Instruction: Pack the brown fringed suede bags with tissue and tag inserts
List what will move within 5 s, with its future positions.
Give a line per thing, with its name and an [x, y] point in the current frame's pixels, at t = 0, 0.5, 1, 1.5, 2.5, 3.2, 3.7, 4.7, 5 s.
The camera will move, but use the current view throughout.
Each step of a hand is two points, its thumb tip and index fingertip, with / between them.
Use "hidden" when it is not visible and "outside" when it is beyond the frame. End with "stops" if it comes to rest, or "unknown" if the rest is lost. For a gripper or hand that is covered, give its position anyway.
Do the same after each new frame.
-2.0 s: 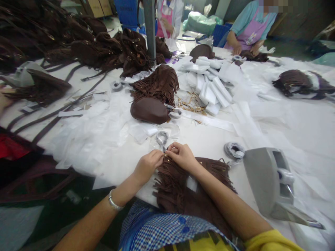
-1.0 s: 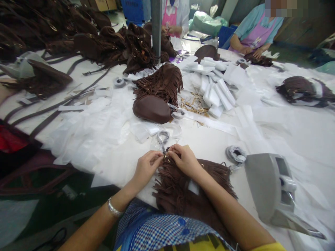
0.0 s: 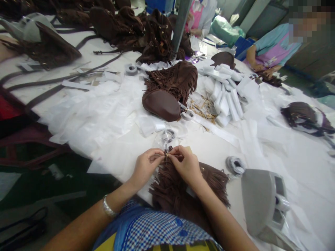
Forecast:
left hand: [164, 157]/[164, 155] [162, 160]/[165, 157] [162, 158]/[164, 156] [160, 160]/[162, 159] [159, 160]/[159, 158] [161, 160]/[160, 159] [159, 160]/[163, 157] [159, 158]/[163, 154] [158, 161]/[162, 155]
right hand: [170, 155]/[170, 155] [166, 158]/[169, 154] [166, 156]/[172, 156] [165, 159]/[171, 159] [162, 161]/[161, 155] [164, 157]/[168, 153] [164, 157]/[167, 155] [165, 155]/[166, 156] [165, 154]/[166, 155]

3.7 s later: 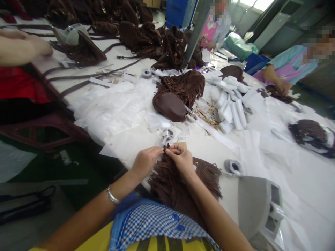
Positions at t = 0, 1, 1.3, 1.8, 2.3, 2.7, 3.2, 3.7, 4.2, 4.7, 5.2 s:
left hand: [161, 152]/[165, 151] [162, 151]/[165, 148] [160, 154]/[165, 149] [161, 154]/[165, 151] [164, 151]/[163, 152] [160, 149]/[162, 149] [162, 151]/[164, 149] [160, 148]/[162, 148] [162, 150]/[164, 149] [161, 149]/[165, 149] [158, 148]/[159, 147]
right hand: [166, 150]/[169, 149] [168, 149]/[169, 150] [167, 148]/[168, 149] [167, 147]/[168, 150] [171, 145]/[171, 147] [172, 146]/[173, 146] [171, 147]/[172, 146] [172, 146]/[172, 146] [171, 146]/[172, 146] [172, 146]/[172, 145] [174, 146]/[172, 143]

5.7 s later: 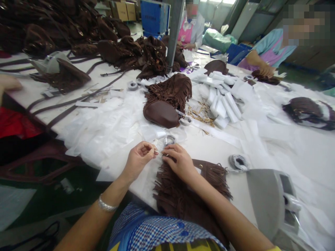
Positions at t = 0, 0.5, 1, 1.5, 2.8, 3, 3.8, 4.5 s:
brown fringed suede bag: [189, 194] [190, 194] [191, 192] [191, 192] [191, 192] [191, 192] [191, 187] [188, 191]
paper hang tag with string: [178, 148] [177, 148] [176, 149] [166, 153] [161, 153] [149, 152] [135, 155] [135, 155]
left hand: [156, 149]/[153, 150] [163, 152]/[163, 149] [160, 152]/[161, 153] [160, 150]/[162, 142] [169, 157]/[173, 147] [158, 155]/[158, 142] [183, 250]/[200, 233] [186, 221]/[192, 207]
right hand: [163, 157]/[160, 154] [164, 153]/[162, 153] [177, 145]/[173, 143] [176, 152]/[164, 147] [167, 155]/[164, 157] [174, 148]/[169, 142] outside/[208, 229] [197, 223]/[191, 211]

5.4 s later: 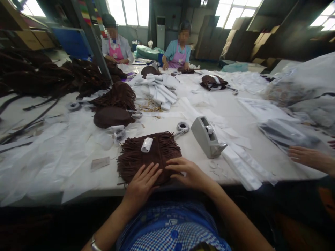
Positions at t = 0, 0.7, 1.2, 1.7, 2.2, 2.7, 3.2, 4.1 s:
brown fringed suede bag: [150, 159] [155, 163] [153, 155] [153, 152] [155, 153] [157, 156] [157, 155] [155, 158]
coiled strap wrapped in tissue: [182, 128] [170, 127] [161, 132] hidden hidden hidden hidden hidden
coiled strap wrapped in tissue: [119, 135] [119, 135] [119, 135] [119, 135] [122, 131] [140, 131] [147, 137] hidden
left hand: [157, 182]/[163, 170] [154, 191]/[162, 193] [153, 136]/[156, 136] [153, 134]/[156, 135] [124, 130]/[119, 135] [141, 130]/[137, 126] [143, 135]/[150, 135] [147, 136]/[149, 133]
right hand: [172, 174]/[165, 167] [172, 125]/[173, 122] [164, 129]/[162, 126] [157, 135]/[157, 139] [155, 141]/[157, 143] [154, 145]/[158, 146] [153, 147]/[156, 146] [156, 135]/[159, 135]

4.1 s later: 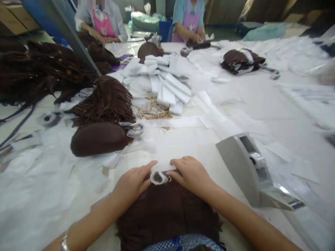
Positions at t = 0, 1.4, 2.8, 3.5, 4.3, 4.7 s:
brown fringed suede bag: [167, 211] [166, 217] [171, 233] [166, 226] [165, 233] [164, 246]
folded white foam pad: hidden [178, 91] outside outside stops
long white tissue strip: hidden hidden outside [324, 224] outside outside
left hand: [153, 176]/[155, 165] [167, 249]/[178, 236] outside outside outside outside
right hand: [168, 172]/[171, 166] [191, 98]/[191, 93] outside [302, 199]/[306, 188] outside outside/[190, 212]

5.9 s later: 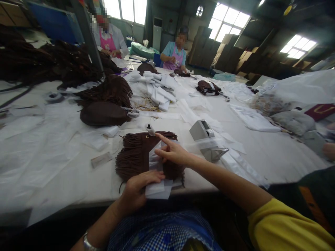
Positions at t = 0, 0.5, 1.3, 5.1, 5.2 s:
brown fringed suede bag: [149, 158] [149, 158] [151, 157] [162, 147] [163, 148]
folded white foam pad: [177, 183] [177, 183] [177, 183] [172, 149] [173, 152]
long white tissue strip: [157, 162] [160, 166] [161, 156] [162, 156] [162, 159]
left hand: [155, 188]/[161, 182] [152, 174]/[163, 166] [157, 183]/[167, 177] [158, 154]/[160, 143] [159, 156]/[162, 145]
right hand: [155, 152]/[155, 134] [156, 155]/[152, 144] [164, 132]/[161, 119] [171, 161]/[167, 156] [170, 166]/[167, 165]

